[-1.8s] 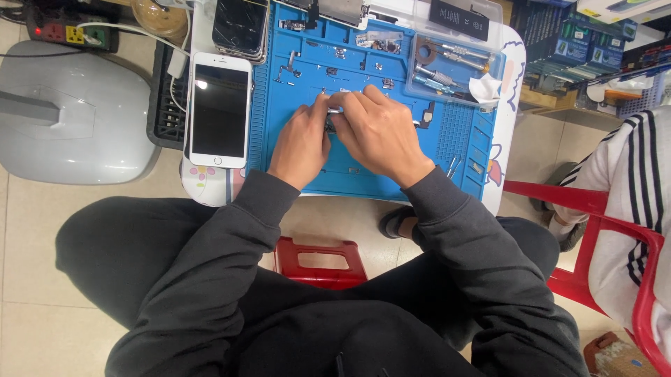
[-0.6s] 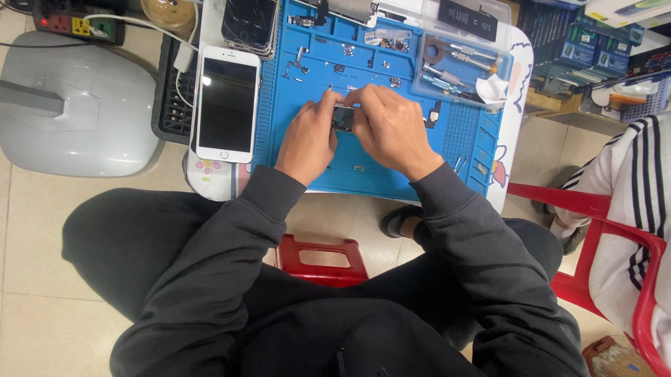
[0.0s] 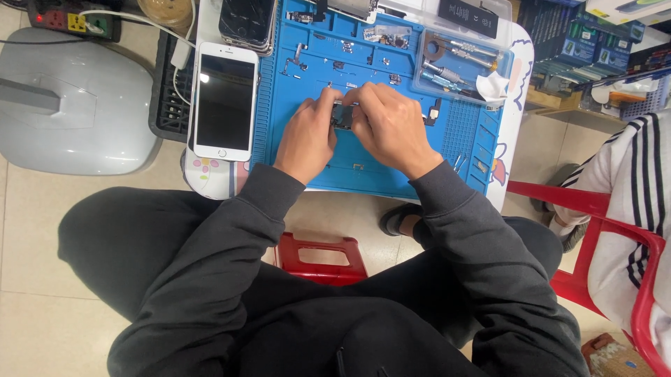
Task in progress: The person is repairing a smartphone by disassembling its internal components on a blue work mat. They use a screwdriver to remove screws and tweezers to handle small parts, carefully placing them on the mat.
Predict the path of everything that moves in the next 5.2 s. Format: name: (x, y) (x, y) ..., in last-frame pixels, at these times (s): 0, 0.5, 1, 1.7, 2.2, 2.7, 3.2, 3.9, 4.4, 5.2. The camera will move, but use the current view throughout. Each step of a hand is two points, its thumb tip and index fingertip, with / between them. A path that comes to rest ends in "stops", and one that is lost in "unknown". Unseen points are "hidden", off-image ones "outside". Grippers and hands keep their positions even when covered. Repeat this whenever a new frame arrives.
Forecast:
opened smartphone with raised screen: (343, 116) (343, 116) (341, 116) (343, 116) (343, 116) (343, 117) (338, 119) (374, 122) stops
grey precision screwdriver: hidden hidden hidden hidden hidden hidden (342, 112) (393, 97) (494, 61) (462, 70)
right hand: (361, 105)/(354, 108) (362, 104)/(354, 107) (353, 100)/(351, 106) (357, 99)/(353, 103) (356, 100)/(352, 104) (369, 109)/(352, 104) (350, 111)/(347, 111) (419, 83)/(403, 77) (497, 62)/(493, 57) (492, 96)/(485, 96)

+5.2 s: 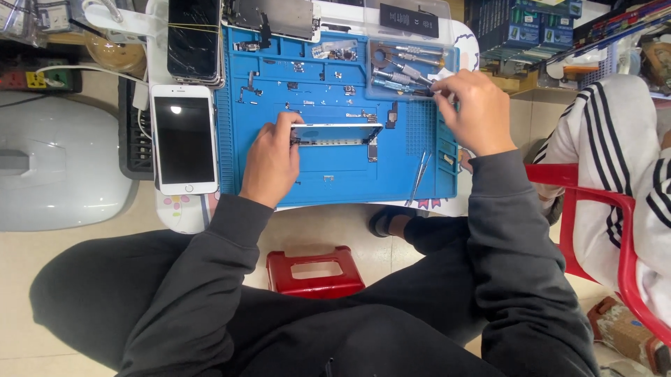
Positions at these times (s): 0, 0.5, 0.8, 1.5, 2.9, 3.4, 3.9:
curved metal tweezers: (418, 177) (418, 184) (426, 155) (336, 150) stops
right hand: (441, 94)/(435, 95) (431, 176)/(422, 168) (409, 157)/(416, 147) (322, 150)/(323, 147) stops

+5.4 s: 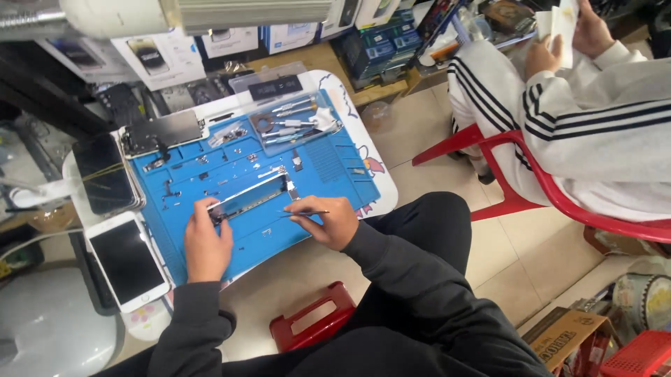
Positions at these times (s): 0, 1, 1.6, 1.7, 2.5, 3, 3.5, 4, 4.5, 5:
opened smartphone with raised screen: (250, 196) (264, 188) stops
curved metal tweezers: (304, 214) (296, 230) (278, 211) (271, 203) (264, 207) (265, 207) (265, 203) stops
left hand: (223, 224)/(216, 204) (245, 208)/(232, 192) (245, 207)/(234, 192) (245, 208)/(233, 193) (245, 207)/(235, 192) (243, 206)/(232, 190) (240, 209)/(233, 193) (234, 212)/(234, 193) stops
right hand: (290, 214)/(291, 211) (286, 234)/(285, 226) (273, 219)/(271, 213) (265, 212)/(266, 206) (262, 213)/(263, 207) (264, 211)/(265, 207) (262, 208)/(261, 205) (255, 206)/(252, 202) stops

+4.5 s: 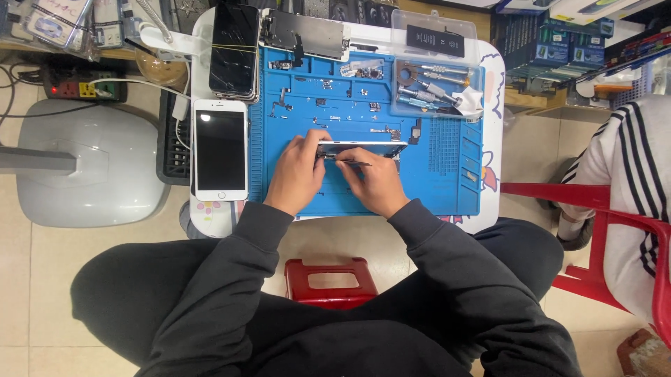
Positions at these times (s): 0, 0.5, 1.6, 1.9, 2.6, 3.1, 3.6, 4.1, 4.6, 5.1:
curved metal tweezers: (352, 162) (354, 162) (371, 171) (458, 169) (462, 149) stops
right hand: (341, 162)/(340, 158) (342, 162)/(340, 158) (354, 169)/(350, 167) (435, 163)/(433, 161) (448, 146)/(447, 148) stops

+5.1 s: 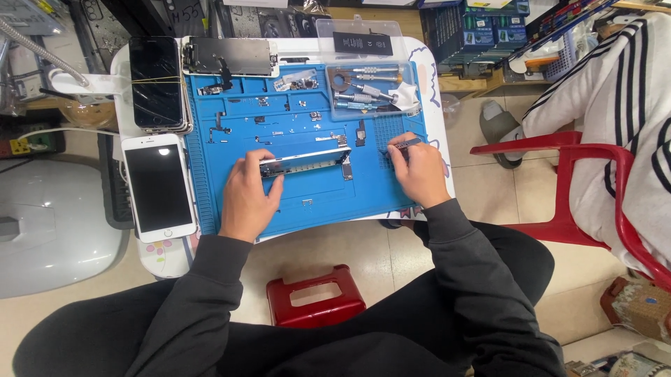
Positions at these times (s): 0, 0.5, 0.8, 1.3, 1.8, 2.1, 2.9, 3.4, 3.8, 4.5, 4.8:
opened smartphone with raised screen: (304, 161) (304, 161) (305, 162) (303, 161) (303, 161) (304, 161) (303, 161) (301, 160) (302, 160) (296, 162) (274, 167)
grey precision screwdriver: (371, 91) (371, 91) (371, 91) (371, 91) (371, 91) (371, 91) (371, 91) (371, 91) (370, 89) (316, 147) (286, 164)
curved metal tweezers: (406, 143) (405, 143) (406, 143) (405, 143) (405, 144) (423, 138) (380, 199) stops
left hand: (278, 179)/(270, 160) (278, 179)/(270, 160) (278, 179)/(270, 160) (278, 179)/(270, 160) (278, 179)/(269, 159) (270, 178)/(270, 161) (266, 179)/(269, 157) (265, 178)/(267, 154) (265, 179)/(267, 156) (260, 182)/(269, 159) (261, 182)/(271, 160)
right hand: (391, 145)/(390, 147) (392, 147)/(391, 147) (392, 146)/(392, 146) (391, 145)/(391, 146) (390, 146)/(391, 146) (406, 139)/(406, 139) (398, 194)/(389, 185) (389, 105)/(389, 105) (377, 94)/(380, 89) (310, 144)/(313, 146) (279, 164)/(279, 162)

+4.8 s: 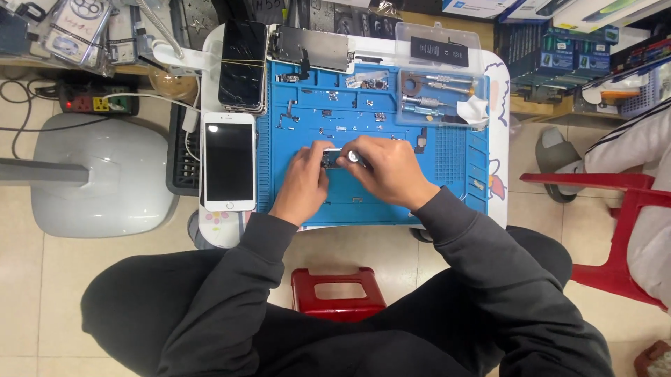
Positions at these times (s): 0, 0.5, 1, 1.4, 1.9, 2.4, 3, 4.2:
grey precision screwdriver: (351, 158) (346, 154) (347, 153) (346, 152) (337, 153) (331, 153) hidden hidden
right hand: (345, 157)/(346, 155) (338, 155)/(339, 153) (339, 153)/(339, 153) (338, 152)/(340, 153) (334, 153)/(334, 153) (332, 151)/(335, 150) (334, 151)/(330, 150) (336, 151)/(330, 151)

